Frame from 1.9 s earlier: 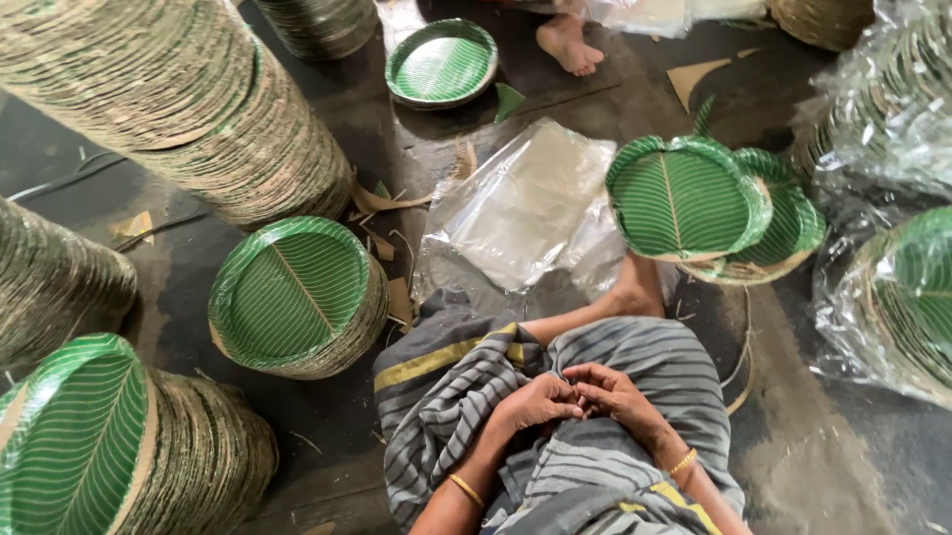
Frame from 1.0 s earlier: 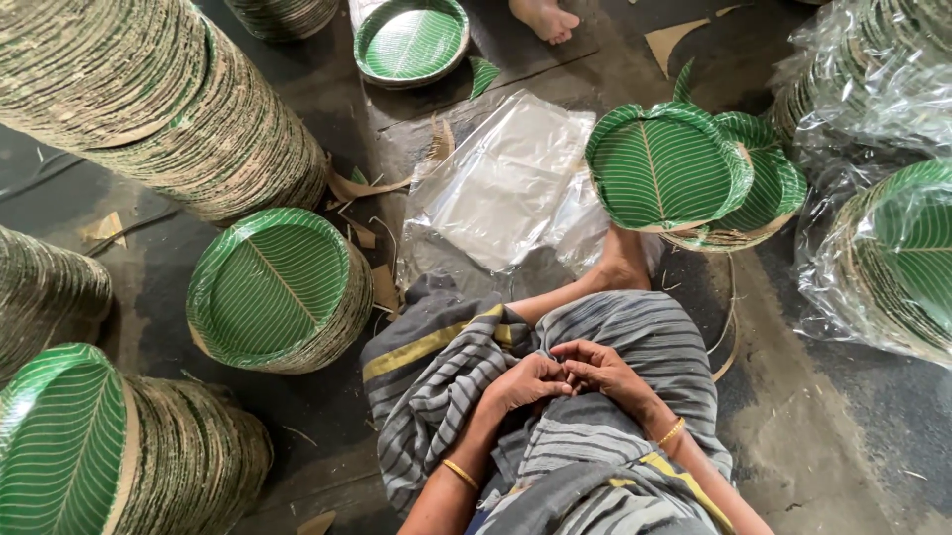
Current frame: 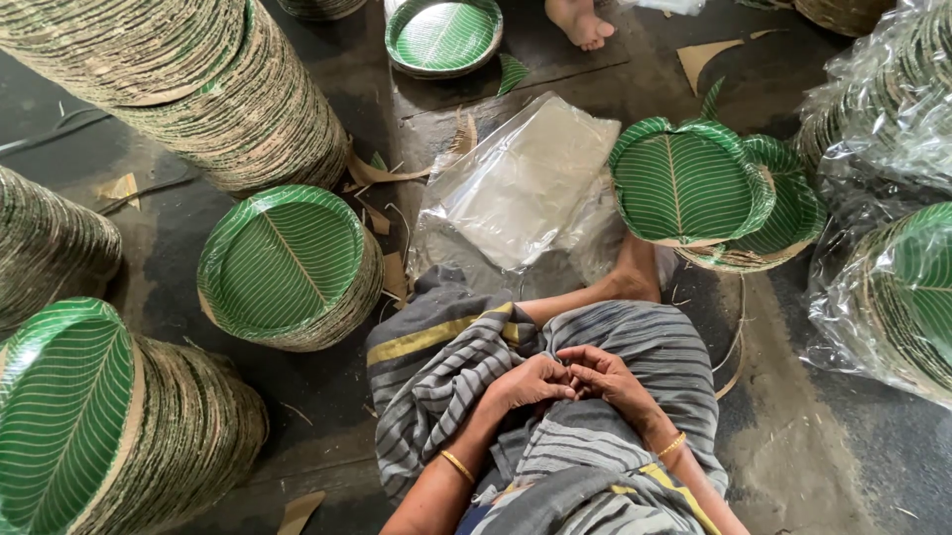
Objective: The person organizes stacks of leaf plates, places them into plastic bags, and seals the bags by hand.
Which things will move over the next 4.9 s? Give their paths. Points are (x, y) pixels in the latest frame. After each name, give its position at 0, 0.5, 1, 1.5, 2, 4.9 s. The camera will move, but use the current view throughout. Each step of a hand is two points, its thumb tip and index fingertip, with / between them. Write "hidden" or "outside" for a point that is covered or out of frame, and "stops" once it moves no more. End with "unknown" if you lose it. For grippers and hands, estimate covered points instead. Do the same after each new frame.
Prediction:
left hand: (573, 397)/(570, 396) (573, 396)/(571, 396) (574, 395)/(564, 393) (569, 390)/(561, 388) (567, 401)/(559, 401) (598, 290)/(592, 262)
right hand: (574, 369)/(560, 356) (573, 369)/(559, 355) (583, 341)/(566, 339) (727, 93)/(667, 105) (718, 31)/(666, 47) unknown

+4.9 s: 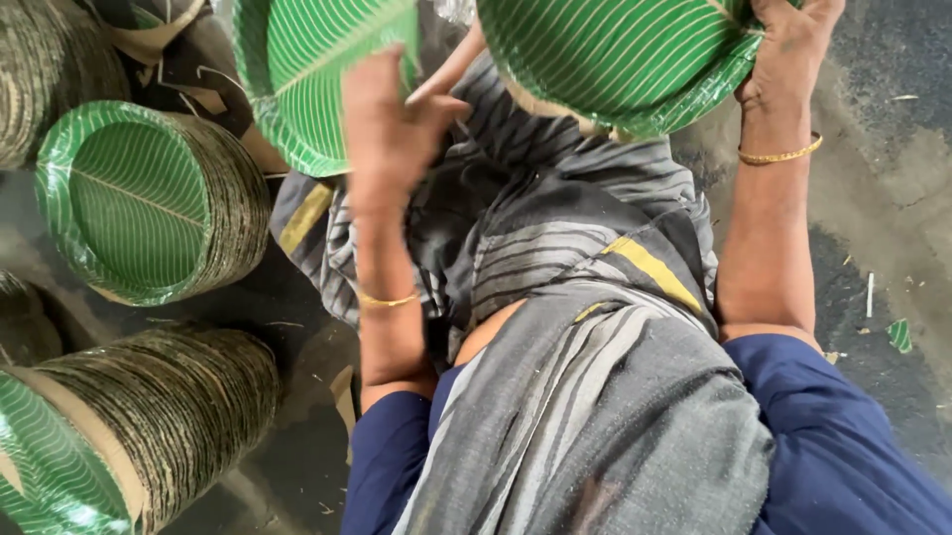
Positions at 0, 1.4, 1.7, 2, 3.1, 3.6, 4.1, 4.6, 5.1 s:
bunch of green leaf plates: hidden (687, 19) (677, 10) (657, 29) (669, 18) (632, 104) (649, 159) (616, 188) (605, 112)
green leaf plate: (324, 67) (337, 72) (337, 72) (337, 72) (331, 82) (347, 5) (567, 45) (571, 62) outside
left hand: (446, 83)/(415, 52) (532, 51)/(522, 22) (504, 8)/outside (504, 1)/outside (460, 47)/(426, 18) (386, 66)/(386, 46) (599, 189)/(604, 175) (440, 78)/(416, 45) (366, 3)/outside

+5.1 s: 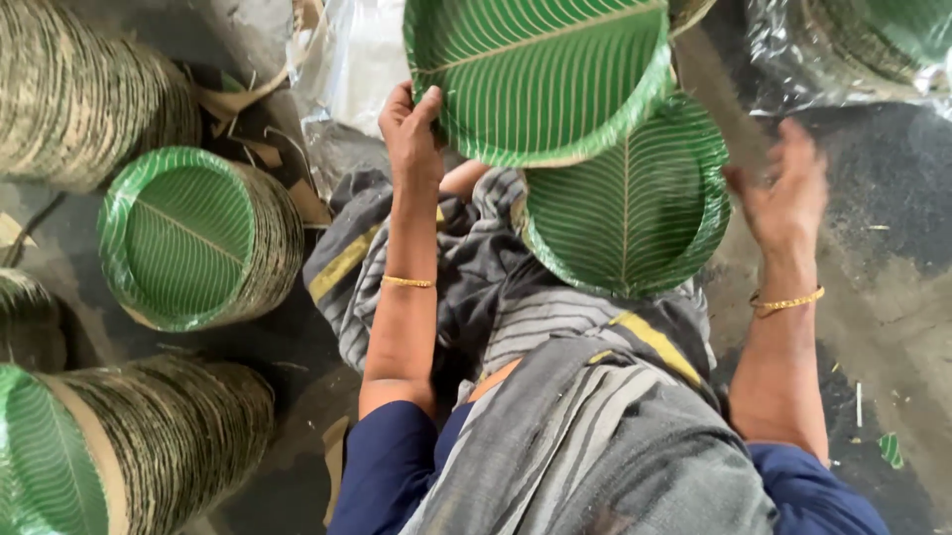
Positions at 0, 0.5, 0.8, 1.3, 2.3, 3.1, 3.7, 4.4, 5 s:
bunch of green leaf plates: (625, 201) (599, 184) (604, 169) (608, 148) (618, 148) (600, 151) (588, 178) (588, 180) (600, 142)
green leaf plate: (538, 45) outside (602, 117) (605, 135) (612, 138) (599, 146) hidden hidden hidden
green leaf plate: hidden hidden hidden hidden outside (442, 69) (583, 143) (574, 147) outside
left hand: (437, 88)/(435, 76) (472, 18)/outside (514, 155)/(507, 110) unknown
right hand: (736, 173)/(777, 127) (664, 227)/(701, 191) (698, 189)/(724, 158) (661, 208)/(710, 165) (682, 197)/(718, 163) (678, 186)/(721, 146) (705, 184)/(726, 157) (649, 208)/(700, 152) (662, 192)/(682, 150)

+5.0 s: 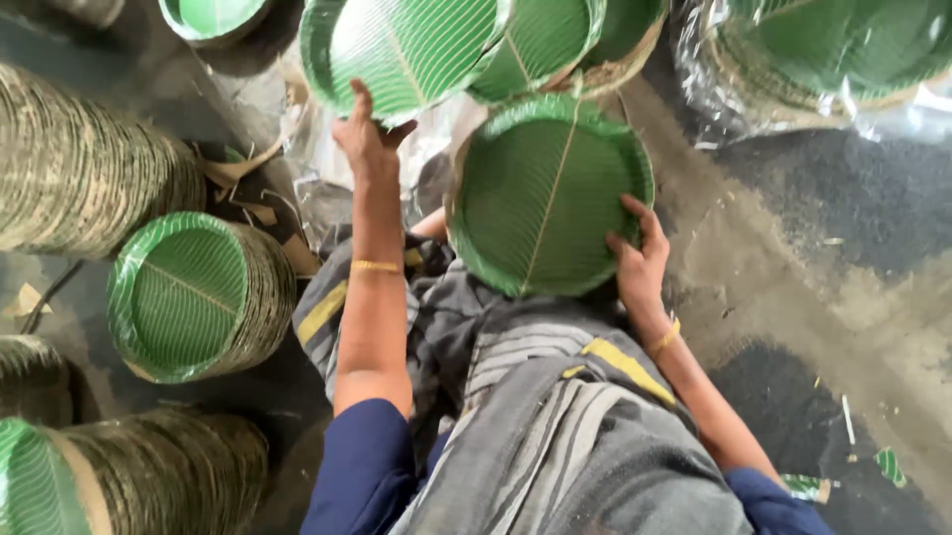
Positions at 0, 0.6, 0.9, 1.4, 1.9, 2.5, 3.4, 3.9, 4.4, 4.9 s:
bunch of green leaf plates: (550, 196) (558, 209) (567, 218) (542, 206) (524, 209) (469, 222) (399, 246) (399, 246) (405, 230) (420, 204)
thin bunch of green leaf plates: (178, 296) (178, 296) (178, 296) (178, 296) (178, 296) (204, 332) (438, 283) (523, 267) (606, 281) (598, 264)
left hand: (355, 75)/(360, 87) (510, 146)/(504, 127) (472, 176)/(461, 177) (457, 215)/(441, 194) (424, 197)/(427, 196) (277, 277)/(267, 268) (466, 333)/(465, 317) (548, 324)/(554, 310) (461, 275)/(472, 257) (422, 226)/(420, 215)
right hand: (613, 241)/(627, 202) (623, 245)/(657, 190) (623, 241)/(644, 209) (598, 242)/(620, 209) (607, 216)/(619, 230) (544, 225)/(543, 205) (513, 381)/(484, 259) (627, 294)/(642, 225) unknown

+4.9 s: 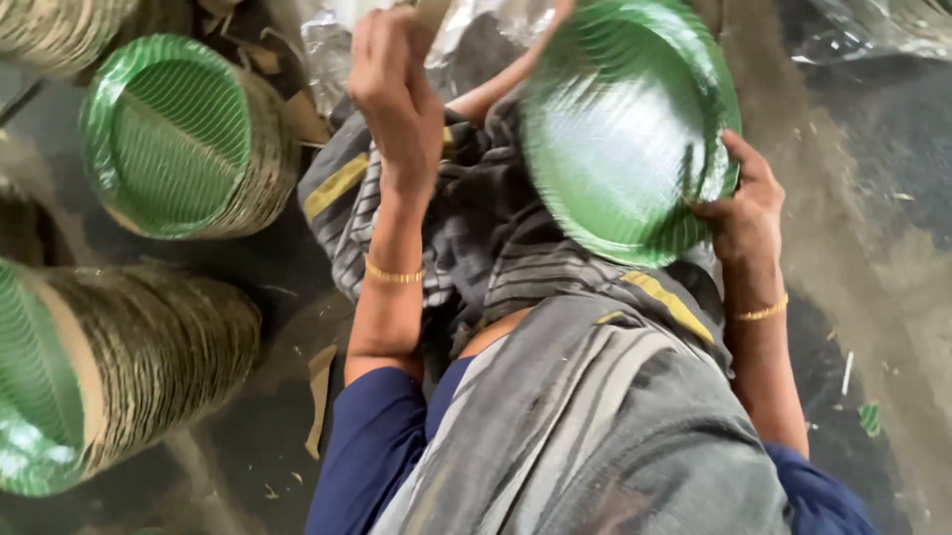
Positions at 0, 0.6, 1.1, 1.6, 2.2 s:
bunch of green leaf plates: (428, 15) (601, 124) (604, 107) (591, 100) (562, 95)
left hand: (428, 50)/(428, 32) (614, 163)/(608, 121) (629, 157)/(627, 86) (643, 181)/(657, 95) (638, 156)/(621, 69)
right hand: (702, 200)/(719, 134) (691, 152)/(729, 69) (697, 101)/(728, 57) (682, 62)/(692, 39) (670, 56)/(675, 70)

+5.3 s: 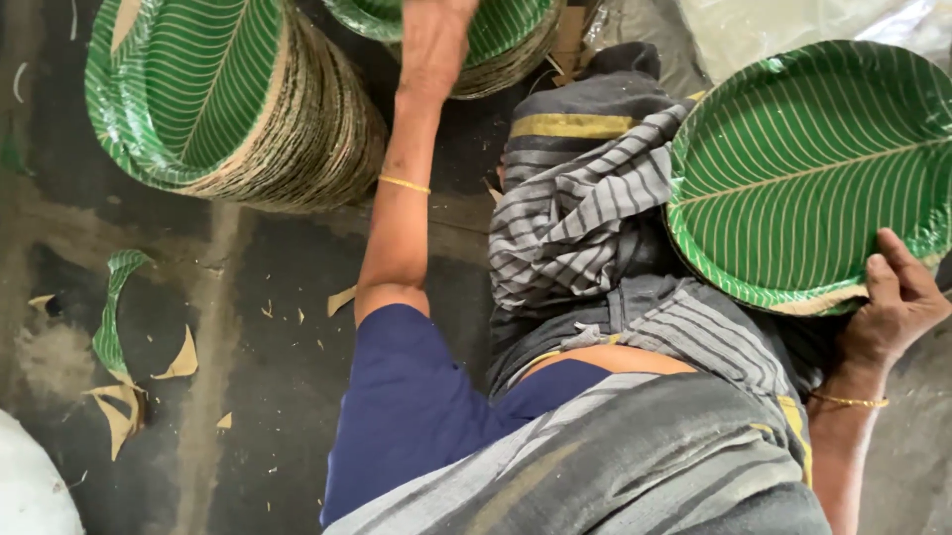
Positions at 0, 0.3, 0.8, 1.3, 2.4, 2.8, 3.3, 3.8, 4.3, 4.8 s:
bunch of green leaf plates: (815, 175) (826, 169) (815, 177) (798, 200) (921, 227) (911, 232) (887, 225) (890, 233) (922, 236) (893, 225)
small stack of green leaf plates: (446, 18) (440, 6) outside (823, 104) (896, 231) (890, 253) (854, 230) (853, 242) (860, 244) (867, 230)
right hand: (875, 262)/(890, 234) (877, 262)/(900, 232) (866, 264)/(898, 229) (847, 284)/(886, 250) (804, 287)/(894, 219) (781, 291)/(883, 230) (741, 306)/(849, 236) (768, 294)/(845, 246) (807, 302)/(868, 254) (812, 275)/(845, 238)

